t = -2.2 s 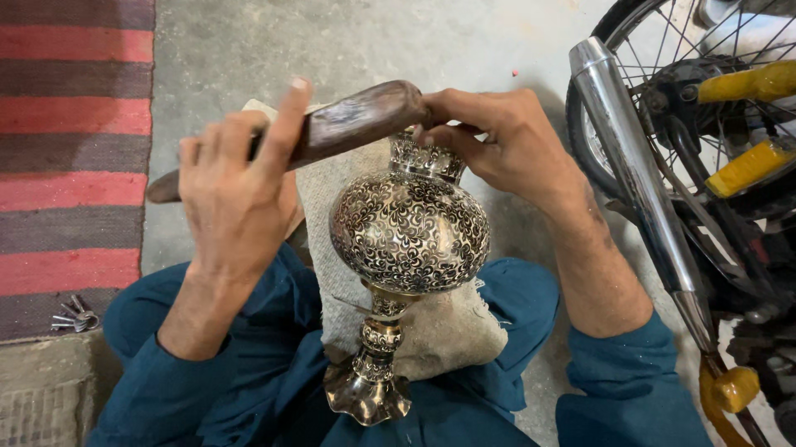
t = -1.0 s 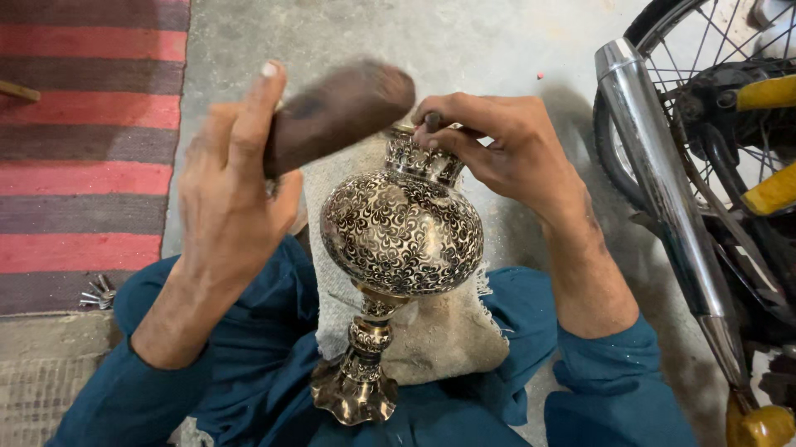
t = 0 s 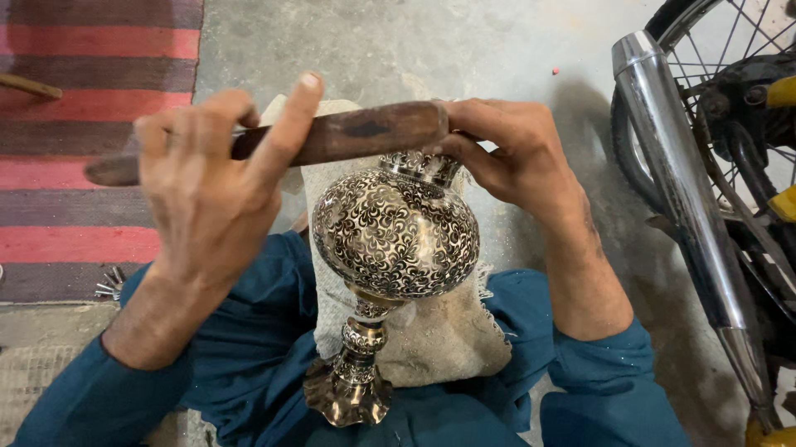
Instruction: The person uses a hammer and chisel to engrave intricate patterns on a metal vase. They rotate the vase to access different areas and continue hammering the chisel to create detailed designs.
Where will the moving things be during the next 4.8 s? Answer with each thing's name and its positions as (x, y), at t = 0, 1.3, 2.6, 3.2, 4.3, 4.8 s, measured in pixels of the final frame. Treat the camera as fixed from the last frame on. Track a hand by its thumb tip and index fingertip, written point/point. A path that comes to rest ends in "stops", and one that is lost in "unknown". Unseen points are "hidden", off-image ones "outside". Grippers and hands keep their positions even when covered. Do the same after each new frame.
dark wooden mallet stick: (292, 142) (285, 138) (285, 141) (299, 155) (309, 273) (309, 273)
small metal chisel: hidden hidden hidden (427, 163) (501, 251) hidden
left hand: (275, 140)/(297, 92) (247, 136)/(284, 81) (220, 132)/(281, 85) (260, 119)/(313, 70) (412, 145)/(403, 109) (411, 132)/(401, 145)
right hand: (435, 144)/(429, 123) (427, 148)/(422, 128) (421, 159)/(418, 135) (423, 161)/(423, 144) (486, 234)/(490, 223) (476, 267)/(476, 233)

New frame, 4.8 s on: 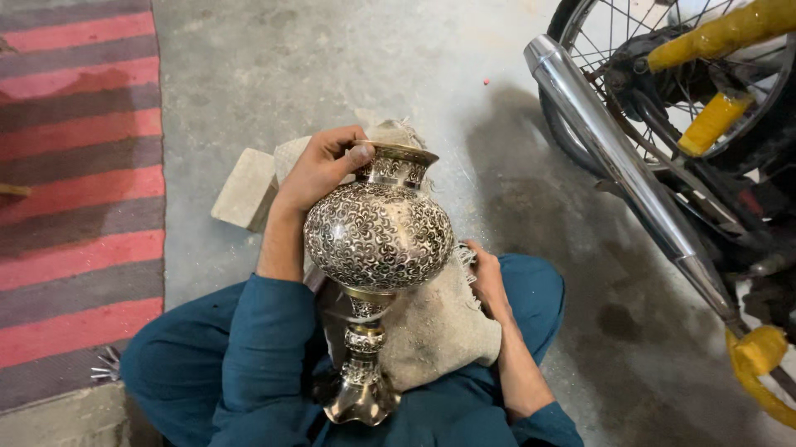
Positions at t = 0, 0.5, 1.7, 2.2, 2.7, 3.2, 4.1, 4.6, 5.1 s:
engraved metal vase: (378, 246) (389, 235) stops
dark wooden mallet stick: (313, 281) (313, 281) (313, 281) (301, 315) (282, 272) (264, 218) (262, 188) (240, 183) (264, 181)
small metal chisel: hidden hidden (461, 319) (415, 132) (346, 118) (348, 118) (347, 126) stops
left hand: (377, 149)/(371, 162) (357, 146)/(355, 159) (359, 133)/(368, 146) (304, 272)/(300, 266) (307, 304)/(286, 278) (298, 253)/(258, 209) (283, 223)/(244, 164) (276, 219)/(226, 163) (272, 219)/(226, 162)
right hand: (464, 264)/(455, 232) (456, 270)/(452, 243) (467, 315)/(475, 302) (412, 146)/(406, 129) (357, 133)/(340, 109) (364, 126)/(344, 111) (350, 138)/(333, 120) stops

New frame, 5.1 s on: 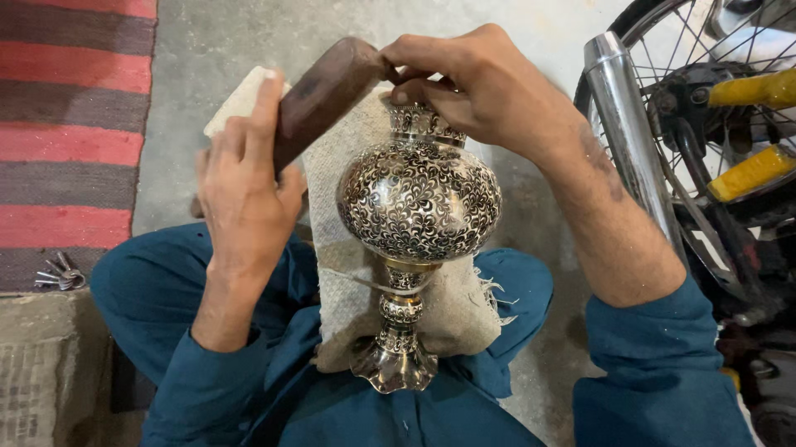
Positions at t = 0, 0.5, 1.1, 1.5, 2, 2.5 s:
dark wooden mallet stick: (302, 118) (304, 116) (312, 114) (300, 115) (320, 113) (324, 106)
left hand: (284, 160)/(253, 83) (284, 160)/(259, 77) (285, 151)/(249, 77) (279, 156)/(257, 81) (276, 159)/(257, 76) (263, 150)/(265, 70)

